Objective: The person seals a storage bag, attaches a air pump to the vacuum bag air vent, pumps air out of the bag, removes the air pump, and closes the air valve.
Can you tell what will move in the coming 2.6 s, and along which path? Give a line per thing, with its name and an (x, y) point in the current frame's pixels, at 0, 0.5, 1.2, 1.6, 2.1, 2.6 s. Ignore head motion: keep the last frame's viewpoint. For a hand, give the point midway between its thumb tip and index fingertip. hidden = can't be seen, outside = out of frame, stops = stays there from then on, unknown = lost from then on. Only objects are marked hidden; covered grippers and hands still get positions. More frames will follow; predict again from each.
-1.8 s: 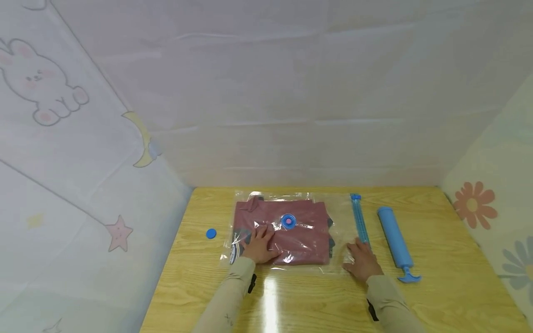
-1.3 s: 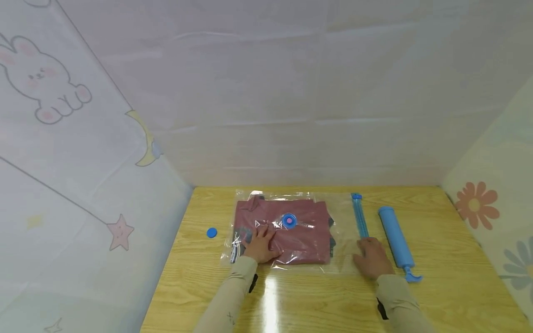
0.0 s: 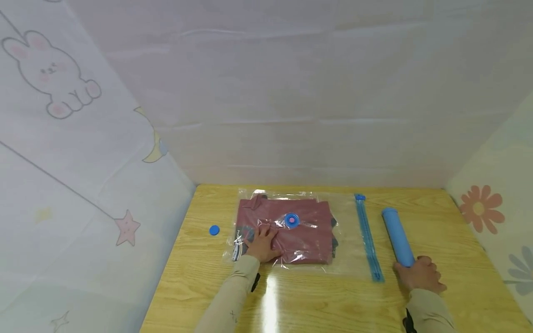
blue hand air pump: (401, 242) (400, 243) (402, 244) (406, 238) (412, 231) (402, 223)
right hand: (417, 265) (417, 268) (422, 267) (427, 252) (435, 237) (431, 220)

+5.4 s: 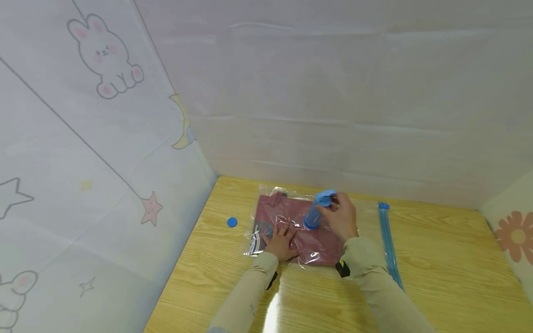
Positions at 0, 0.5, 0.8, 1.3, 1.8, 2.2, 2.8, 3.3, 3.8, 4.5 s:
left hand: (304, 241) (304, 241) (304, 241) (305, 239) (312, 216) (317, 210) (321, 207) stops

